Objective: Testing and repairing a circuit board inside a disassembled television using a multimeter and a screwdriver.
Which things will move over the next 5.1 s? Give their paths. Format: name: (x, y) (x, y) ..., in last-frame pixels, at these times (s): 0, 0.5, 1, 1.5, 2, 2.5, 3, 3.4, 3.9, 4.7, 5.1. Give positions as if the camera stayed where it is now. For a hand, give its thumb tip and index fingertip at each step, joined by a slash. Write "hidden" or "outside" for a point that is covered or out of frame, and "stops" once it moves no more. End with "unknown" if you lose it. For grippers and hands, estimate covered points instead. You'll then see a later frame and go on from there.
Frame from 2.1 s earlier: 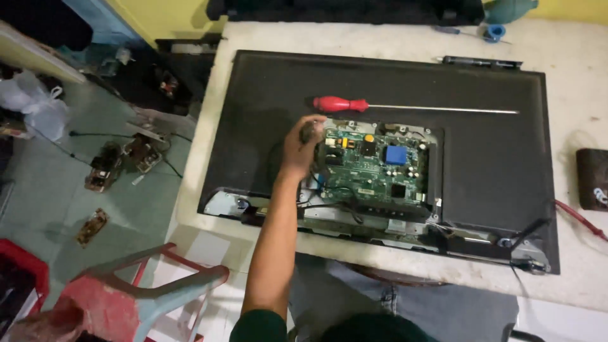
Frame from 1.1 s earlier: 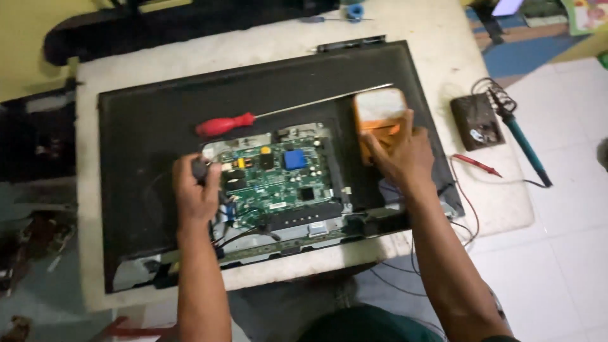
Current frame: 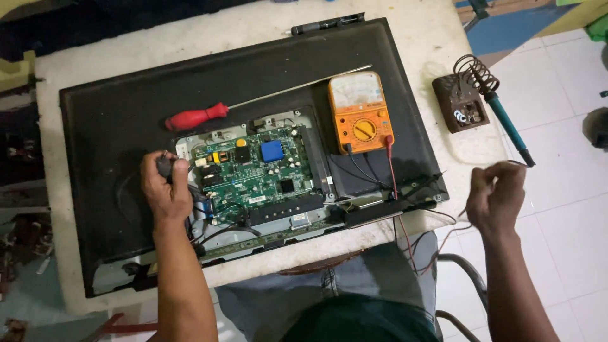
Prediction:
red test probe with lead: hidden hidden hidden (257, 184) (254, 194) (253, 195) (255, 193) (255, 193) (253, 193) (237, 172) (218, 133)
black test probe with lead: (421, 186) (420, 187) (318, 186) (188, 185) (187, 192) (189, 194) (188, 194) (185, 195) (180, 197) (181, 201) (178, 204)
bundled black power cord with plug: (167, 169) (166, 171) (174, 170) (179, 187) (174, 196) (173, 200) (173, 196) (168, 202) (169, 200) (171, 204) (169, 207)
left hand: (178, 162)/(172, 159) (180, 163)/(173, 158) (192, 162)/(180, 155) (169, 164)/(180, 160) (166, 172)/(178, 169) (164, 175)/(180, 170) (177, 178)/(182, 175) (170, 178)/(179, 178) (167, 178)/(180, 183) (165, 178)/(176, 183) (163, 178)/(174, 184)
right hand: (478, 174)/(485, 170) (436, 198)/(432, 183) (367, 187)/(364, 155) (228, 207)/(189, 200) (222, 220)/(185, 207) (226, 218)/(185, 208) (224, 219)/(186, 207) (221, 221)/(187, 211) (214, 224)/(186, 211) (239, 175)/(229, 151) (217, 138)/(213, 128)

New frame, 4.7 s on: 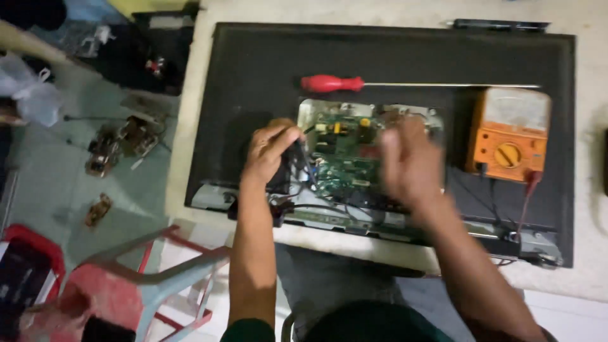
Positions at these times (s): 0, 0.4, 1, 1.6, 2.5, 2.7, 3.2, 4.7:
red test probe with lead: (376, 151) (369, 105) (365, 111) (362, 100) (358, 98) (358, 99) (351, 101) (350, 106)
right hand: (369, 154)/(365, 127) (356, 111)/(355, 99) (354, 114)/(358, 104) (351, 105)/(355, 90) (346, 106)/(346, 89) (345, 107)/(345, 90) (338, 113)/(344, 89) (336, 120)/(334, 107)

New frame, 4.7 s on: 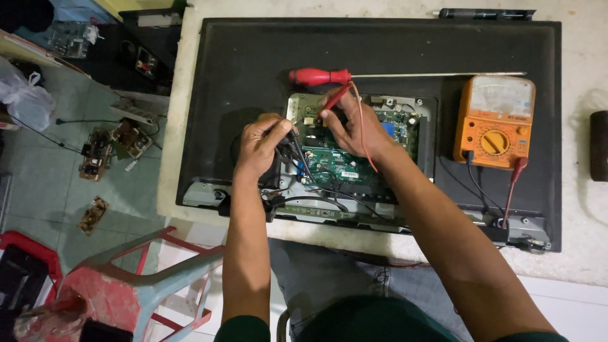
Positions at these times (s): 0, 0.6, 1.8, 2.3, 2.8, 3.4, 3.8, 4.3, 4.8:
red test probe with lead: (335, 98) (334, 97) (339, 126) (321, 149) (324, 153) (354, 105) (345, 97) (339, 102) (332, 104)
black test probe with lead: (298, 151) (296, 150) (295, 141) (295, 133) (298, 134) (300, 145) (303, 147) (305, 150) (301, 146)
left hand: (291, 125)/(292, 133) (290, 123)/(293, 132) (281, 115)/(290, 123) (273, 110)/(286, 114) (283, 124)/(290, 118) stops
right hand: (322, 112)/(320, 99) (327, 114)/(326, 102) (325, 125)/(323, 115) (306, 148)/(297, 123) (302, 148)/(295, 127) (339, 105)/(326, 96) (323, 109)/(324, 96) (322, 115)/(321, 103) (319, 114)/(322, 108)

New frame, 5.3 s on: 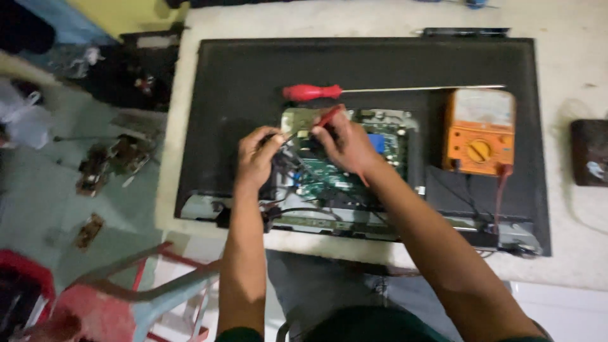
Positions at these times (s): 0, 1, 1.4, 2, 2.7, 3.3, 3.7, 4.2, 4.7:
orange analog multimeter: (480, 132) (480, 132) (480, 132) (480, 132) (480, 132) (480, 132) (475, 129) (489, 138) (493, 126)
red test probe with lead: (328, 117) (328, 116) (326, 117) (327, 116) (296, 150) (468, 87) (550, 107) (550, 112) (573, 107)
black test probe with lead: (294, 161) (295, 157) (295, 156) (299, 158) (288, 146) hidden hidden hidden hidden
right hand: (311, 127)/(315, 122) (314, 128)/(318, 118) (313, 128)/(315, 119) (312, 127)/(314, 119) (304, 145)/(289, 131) (441, 146)/(443, 103) (488, 130)/(500, 122) (453, 157)/(519, 114) (480, 140)/(537, 101)

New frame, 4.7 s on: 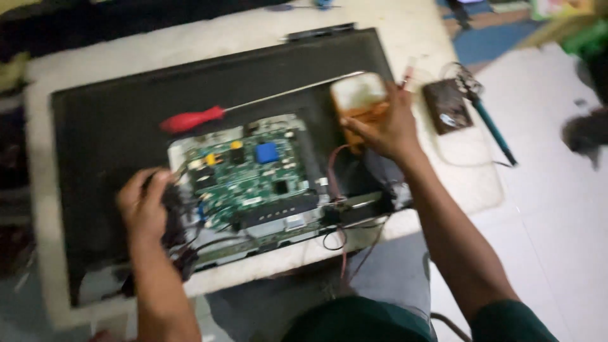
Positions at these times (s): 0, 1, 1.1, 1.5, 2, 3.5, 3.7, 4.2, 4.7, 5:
red test probe with lead: (407, 81) (431, 110) (422, 107) (423, 119) (410, 122) (411, 129) stops
black test probe with lead: hidden (423, 118) (417, 118) (416, 119) (422, 139) (414, 134) stops
left hand: (162, 173)/(170, 176) (162, 171)/(172, 177) (162, 171)/(172, 178) (163, 173)/(172, 175) (164, 173)/(173, 174) (188, 165)/(190, 170) (186, 166)/(191, 171) (183, 171)/(186, 179) (186, 174)/(181, 185) (187, 170)/(182, 183)
right hand: (352, 126)/(382, 82) (432, 126)/(429, 101) (421, 126)/(416, 107) (414, 128)/(416, 110) (342, 142)/(363, 109) (330, 193)/(333, 169) stops

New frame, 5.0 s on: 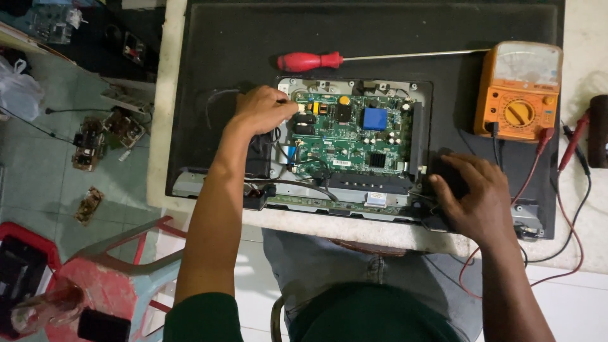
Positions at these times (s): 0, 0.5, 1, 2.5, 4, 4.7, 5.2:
bundled black power cord with plug: (270, 136) (270, 136) (270, 136) (270, 136) (289, 66) (493, 236) (458, 207)
left hand: (293, 109)/(284, 121) (294, 107)/(289, 118) (292, 107)/(283, 119) (292, 107)/(280, 120) (317, 50)/(304, 61) (559, 173)/(591, 153) (317, 184)/(314, 198)
right hand: (434, 184)/(445, 157) (434, 184)/(446, 159) (434, 184)/(445, 159) (435, 184)/(446, 159) (440, 187)/(448, 159) (446, 242)/(426, 228) (424, 251)/(437, 191)

